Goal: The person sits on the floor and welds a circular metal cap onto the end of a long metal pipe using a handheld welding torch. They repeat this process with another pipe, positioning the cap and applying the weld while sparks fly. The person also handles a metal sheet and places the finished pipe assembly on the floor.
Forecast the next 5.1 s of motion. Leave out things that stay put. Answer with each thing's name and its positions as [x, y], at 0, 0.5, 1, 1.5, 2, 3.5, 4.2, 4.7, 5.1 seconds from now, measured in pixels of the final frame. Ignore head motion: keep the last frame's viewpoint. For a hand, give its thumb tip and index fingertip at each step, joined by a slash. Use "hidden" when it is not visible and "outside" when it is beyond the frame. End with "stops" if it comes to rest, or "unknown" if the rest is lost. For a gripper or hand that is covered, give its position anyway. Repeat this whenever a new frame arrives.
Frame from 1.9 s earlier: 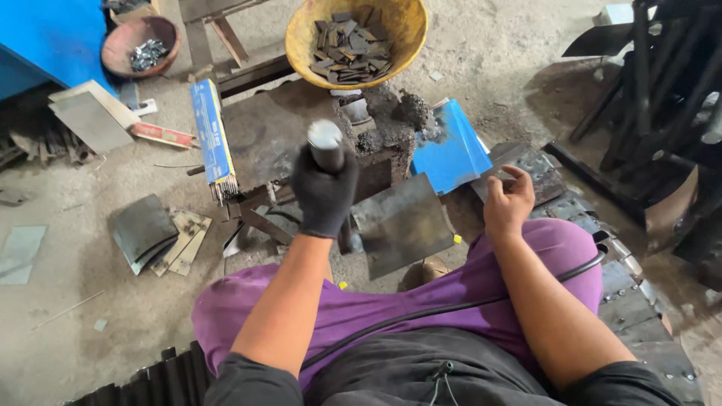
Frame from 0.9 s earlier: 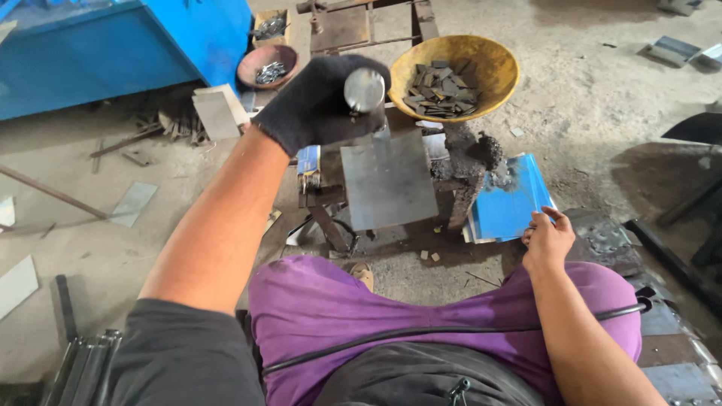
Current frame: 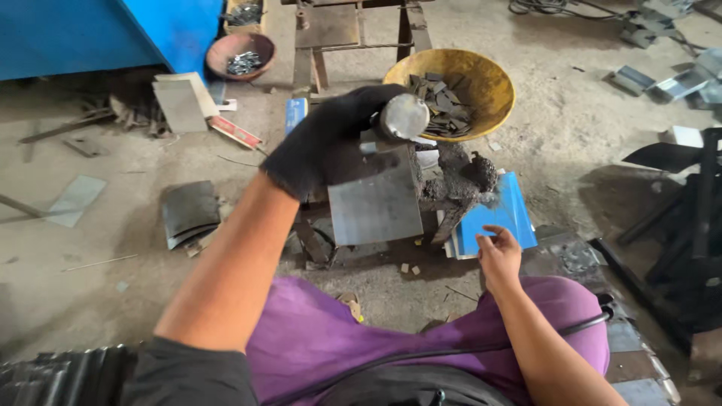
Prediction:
metal pipe with square blade (hoe): [381, 147] [393, 135] [386, 138] stops
welding electrode holder with cable: hidden hidden hidden hidden hidden [679, 169] [488, 179] [482, 196] [490, 176]
small flat metal strip: hidden hidden hidden [419, 96] [424, 212] [402, 205] hidden hidden hidden
left hand: [393, 159]/[401, 98] [332, 164]/[327, 159] [335, 150]/[330, 142] [340, 157]/[336, 154] [413, 230]/[416, 219] [407, 214]/[404, 217] [377, 169]/[374, 167] stops
right hand: [479, 236]/[484, 228] [466, 170]/[464, 174] [413, 110]/[415, 101] [419, 103]/[418, 92] [429, 220]/[423, 182] [701, 164]/[675, 157] [466, 204]/[502, 171] [469, 224]/[493, 187] [486, 195]/[496, 170]

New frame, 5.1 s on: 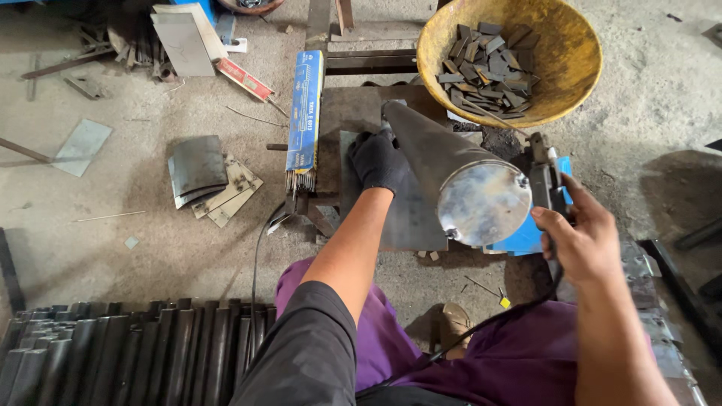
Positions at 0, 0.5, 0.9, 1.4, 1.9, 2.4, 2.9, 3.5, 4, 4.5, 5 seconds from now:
welding electrode holder with cable: [545, 186] [503, 208] [490, 189] [488, 192] [492, 196] [486, 197] [484, 201] [482, 200] [517, 190] [515, 226] [516, 226]
left hand: [401, 142]/[392, 137] [387, 143]/[388, 140] [392, 143]/[393, 141] [410, 152]/[407, 144] [404, 159]/[398, 146] [398, 166]/[388, 148] [399, 168]/[385, 145] [402, 171]/[383, 142] [405, 155]/[378, 123] [395, 145]/[360, 116] [395, 149]/[364, 118]
right hand: [535, 214]/[555, 177] [500, 209]/[499, 190] [494, 211]/[497, 187] [493, 213]/[495, 189] [495, 216]/[493, 189] [494, 216]/[490, 194] [491, 216]/[485, 195] [492, 214]/[485, 192] [524, 202]/[520, 177] [526, 199]/[523, 190] [512, 205]/[519, 195]

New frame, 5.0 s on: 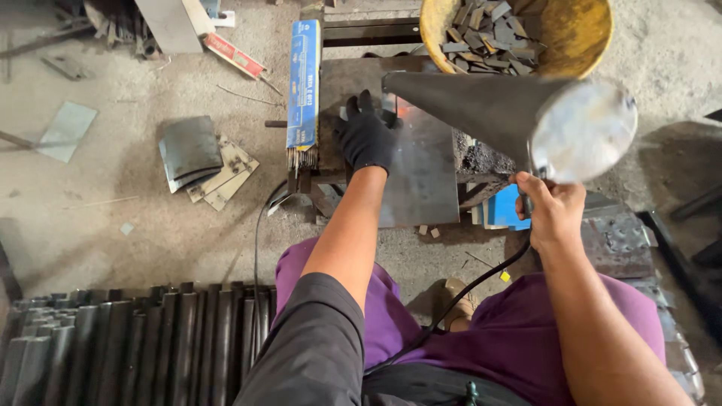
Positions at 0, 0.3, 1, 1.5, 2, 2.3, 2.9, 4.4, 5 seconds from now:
metal pipe with square blade (hoe): [451, 104] [451, 104] [414, 109] [423, 115] [425, 122] [408, 117] [410, 115] stops
welding electrode holder with cable: [527, 197] [538, 175] [530, 143] [512, 154] [508, 153] [507, 152] [506, 153] stops
small flat metal strip: [389, 105] [389, 105] [450, 112] [461, 123] hidden hidden hidden hidden hidden
left hand: [398, 123]/[364, 91] [397, 120]/[362, 91] [420, 112]/[420, 78] [445, 130]/[430, 92] [456, 133]/[458, 101] [438, 130]/[431, 112] [436, 132]/[429, 105] [440, 130]/[426, 112] [438, 127]/[424, 105]
right hand: [524, 176]/[530, 166] [523, 178]/[538, 159] [507, 181]/[545, 137] [492, 183]/[524, 147] [491, 184]/[520, 149] [491, 184]/[521, 150] [490, 186]/[519, 152] [489, 190]/[516, 153] [487, 192]/[513, 153]

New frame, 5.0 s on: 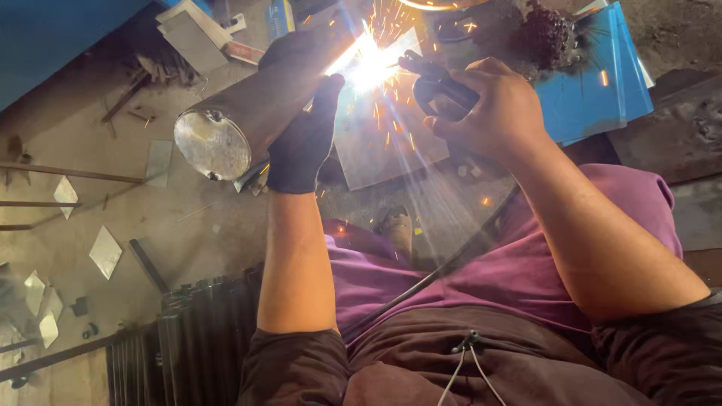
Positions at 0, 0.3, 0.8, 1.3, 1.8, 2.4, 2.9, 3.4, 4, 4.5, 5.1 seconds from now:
metal pipe with square blade (hoe): [302, 77] [303, 77] [302, 78] [301, 78] [300, 77] [301, 82] [306, 79] [312, 79] [374, 11] stops
welding electrode holder with cable: [443, 82] [444, 83] [442, 82] [440, 83] [440, 83] [448, 67] [446, 81] [471, 47] [411, 113] [319, 168] [323, 155]
small flat metal strip: hidden hidden hidden hidden hidden [363, 56] [365, 54] [355, 58] [344, 62] stops
left hand: [338, 80]/[321, 64] [339, 84]/[322, 75] [339, 81]/[324, 77] [338, 81]/[323, 68] [338, 81]/[322, 72] [341, 79]/[303, 44] [342, 75]/[317, 52] [345, 79]/[322, 55] [300, 146]/[295, 143] [274, 147]/[274, 147] [265, 146]/[266, 145]
right hand: [436, 124]/[457, 72] [435, 123]/[460, 76] [436, 124]/[457, 74] [435, 124]/[457, 74] [434, 125]/[456, 75] [436, 110]/[464, 61] [437, 118]/[463, 71] [462, 81]/[485, 43] [425, 149]/[411, 80] [329, 195]/[319, 156] [326, 181]/[326, 143]

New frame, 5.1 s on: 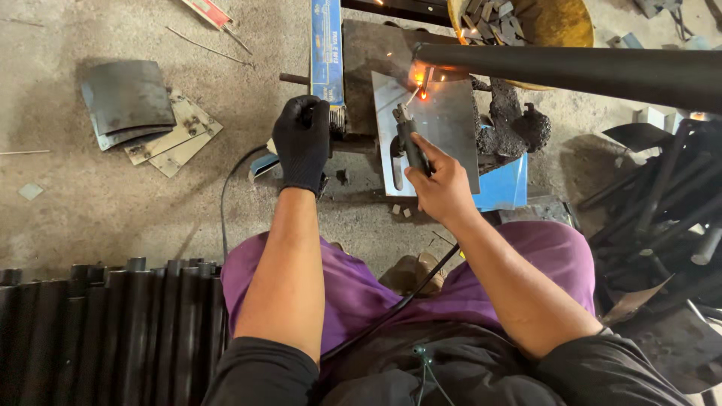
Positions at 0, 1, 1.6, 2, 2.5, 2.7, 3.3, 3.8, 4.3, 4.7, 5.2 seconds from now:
welding electrode holder with cable: [411, 144] [416, 140] [415, 146] [418, 145] [419, 137] [417, 141] [418, 138] [417, 137] stops
right hand: [408, 171]/[413, 135] [416, 169]/[421, 130] [413, 176]/[418, 138] [417, 175]/[422, 135] [425, 161]/[429, 138] [416, 173]/[420, 134] [417, 170]/[424, 129] [418, 171]/[423, 131] [418, 169]/[422, 129] [418, 163]/[422, 127] [417, 164]/[423, 122]

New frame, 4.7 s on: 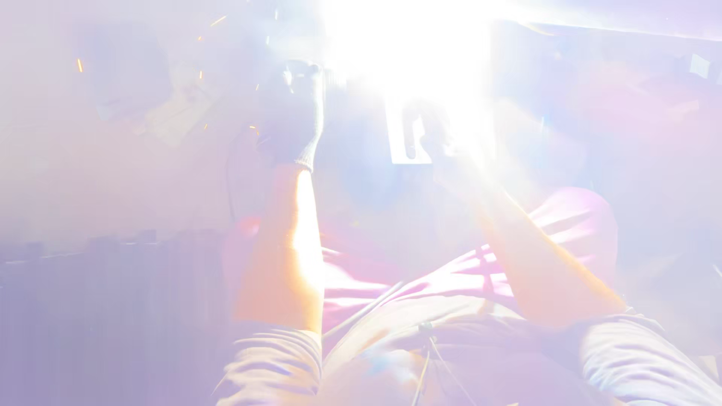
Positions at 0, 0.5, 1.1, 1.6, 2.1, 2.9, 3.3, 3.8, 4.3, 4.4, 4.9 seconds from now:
metal pipe with square blade (hoe): [488, 12] [488, 12] [488, 12] [488, 12] [488, 12] [488, 12] [488, 12] [535, 12] [697, 101] [706, 106] outside
welding electrode holder with cable: [422, 106] [424, 103] [424, 102] [423, 107] [428, 103] [426, 134] [651, 187] [621, 240] [560, 287] [559, 291] [567, 304]
small flat metal strip: [423, 33] [423, 33] [423, 33] [423, 33] [423, 33] [423, 33] [423, 33] [481, 42] [519, 119] [547, 121] hidden
left hand: [311, 70]/[307, 71] [311, 71]/[305, 71] [308, 73]/[306, 73] [313, 74]/[306, 75] [309, 71]/[307, 73] [293, 71]/[282, 65] [311, 83]/[280, 60] [580, 41]/outside outside outside [596, 219]/[592, 202]
right hand: [423, 137]/[428, 97] [422, 139]/[429, 92] [424, 136]/[429, 89] [428, 145]/[429, 105] [431, 141]/[434, 100] [444, 167]/[448, 120] [658, 219]/[626, 190] [638, 249]/[616, 247] [570, 293]/[552, 295] [569, 298]/[550, 299] [574, 308]/[559, 316]

